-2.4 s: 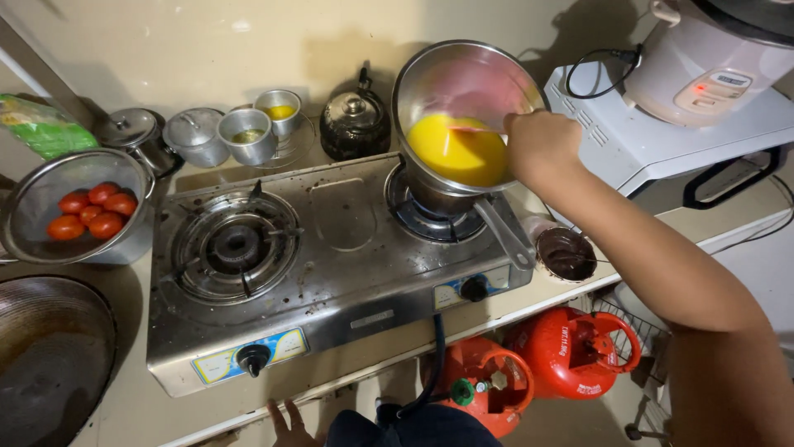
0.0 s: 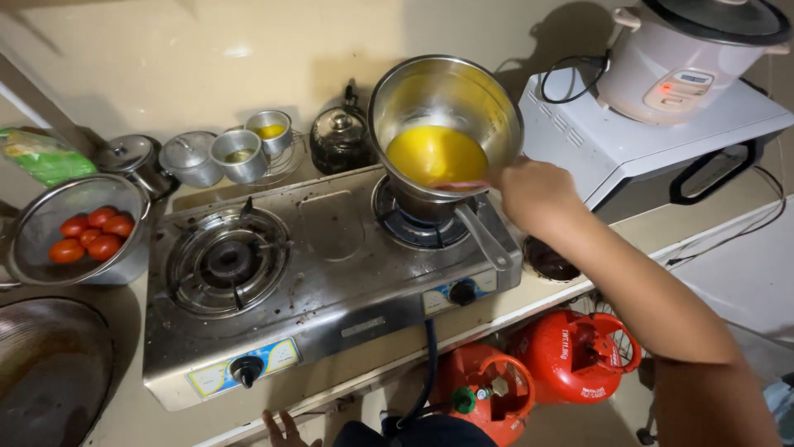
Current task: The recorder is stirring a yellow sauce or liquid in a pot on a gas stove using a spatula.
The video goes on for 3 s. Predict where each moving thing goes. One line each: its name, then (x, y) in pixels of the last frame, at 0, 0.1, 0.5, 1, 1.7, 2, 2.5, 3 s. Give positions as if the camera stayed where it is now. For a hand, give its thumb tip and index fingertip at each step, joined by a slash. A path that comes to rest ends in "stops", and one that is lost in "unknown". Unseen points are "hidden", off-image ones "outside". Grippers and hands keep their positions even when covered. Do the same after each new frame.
pink silicone spatula: (471, 186) (459, 174) (446, 146) (493, 159) (506, 181) (501, 183) stops
right hand: (513, 193)/(486, 178) (500, 185)/(479, 173) (484, 158)/(474, 148) (552, 183)/(532, 167) (541, 253)/(542, 237) (537, 250)/(535, 238) stops

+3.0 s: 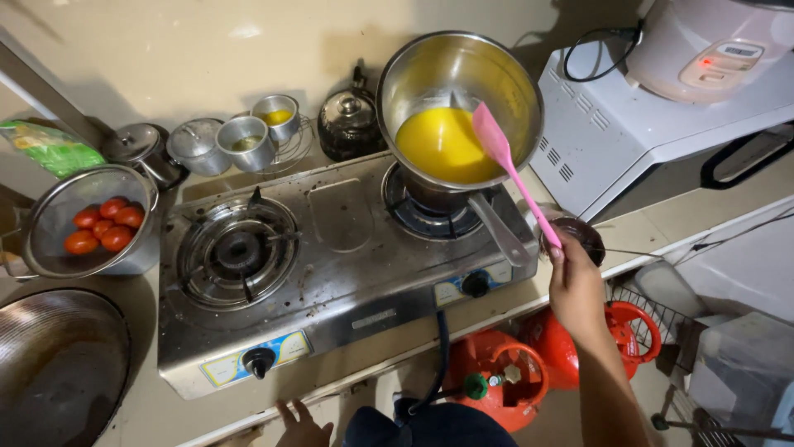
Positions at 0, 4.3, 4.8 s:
pink silicone spatula: (515, 174) (399, 211) hidden
right hand: (553, 249)/(552, 232) (437, 307)/(438, 276) unknown

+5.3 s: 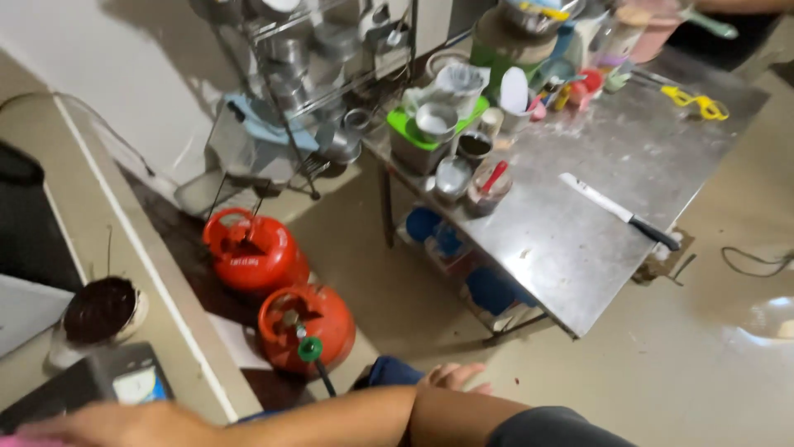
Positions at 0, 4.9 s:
left hand: (481, 409)/(486, 383) outside

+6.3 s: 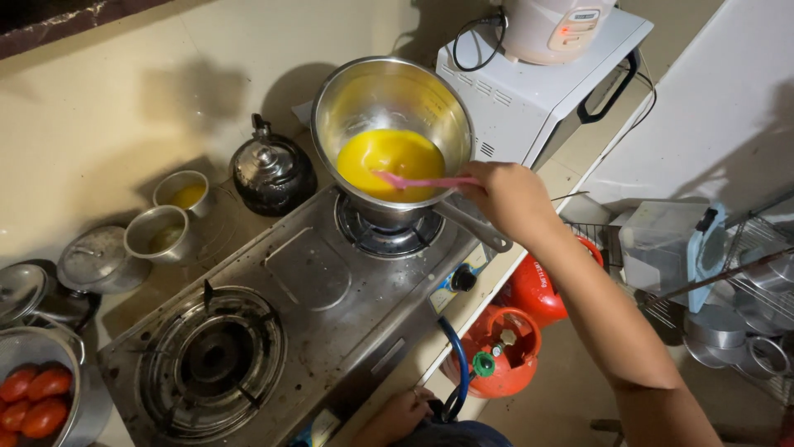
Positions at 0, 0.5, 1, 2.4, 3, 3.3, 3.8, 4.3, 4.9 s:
pink silicone spatula: (432, 183) (439, 183) (444, 149) (401, 171) (432, 138) (415, 139) (436, 177) (424, 147) (453, 175)
right hand: (460, 188)/(458, 178) (469, 187)/(464, 177) (479, 156)/(480, 148) (435, 175)/(434, 167) (450, 144)/(461, 139) (441, 145)/(443, 137) (463, 167)/(456, 162) (453, 152)/(454, 149) (485, 163)/(485, 161)

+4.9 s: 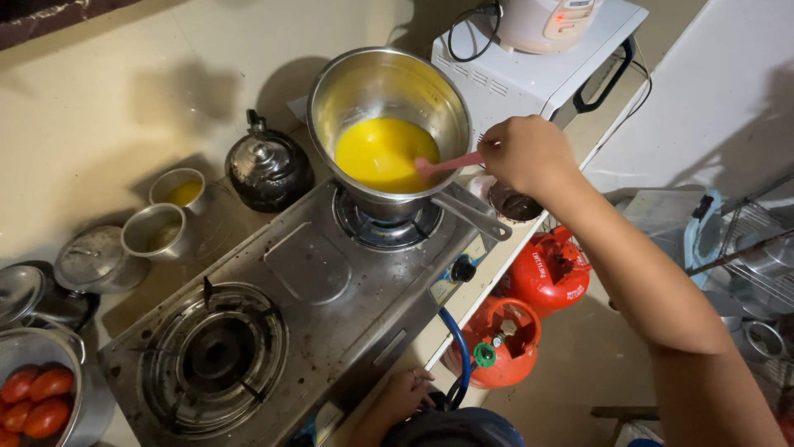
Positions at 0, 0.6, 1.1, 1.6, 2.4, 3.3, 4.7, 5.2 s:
pink silicone spatula: (454, 163) (401, 164) (413, 143) (454, 157) (435, 173) (426, 152) (441, 143) (401, 145)
right hand: (486, 149)/(486, 148) (440, 165)/(433, 156) (459, 166)/(432, 141) (509, 159)/(479, 146) (476, 173)/(452, 161) (480, 166)/(445, 149) (474, 150)/(458, 137) (457, 160)/(432, 142)

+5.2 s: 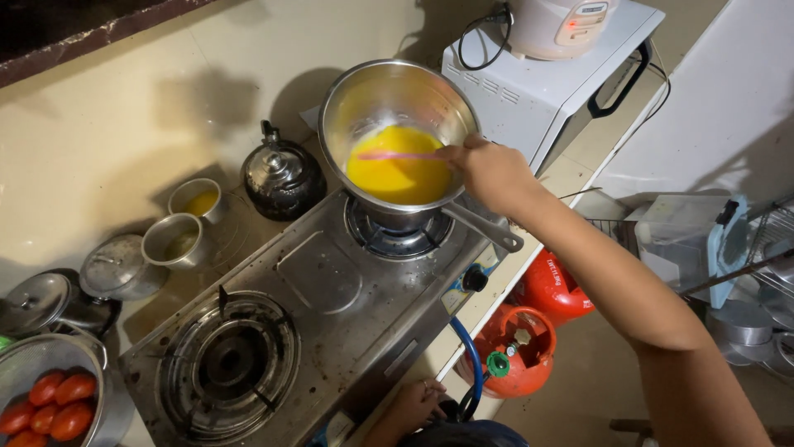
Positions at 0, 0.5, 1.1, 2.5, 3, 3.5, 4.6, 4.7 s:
pink silicone spatula: (407, 155) (454, 179) (462, 194) (441, 151) (476, 179) (506, 173) (481, 189) (482, 191)
right hand: (463, 169)/(438, 151) (513, 189)/(481, 167) (518, 201)/(490, 184) (466, 170)/(461, 160) (504, 189)/(494, 179) (570, 211)/(571, 200) (539, 241)/(524, 242) (537, 244)/(521, 246)

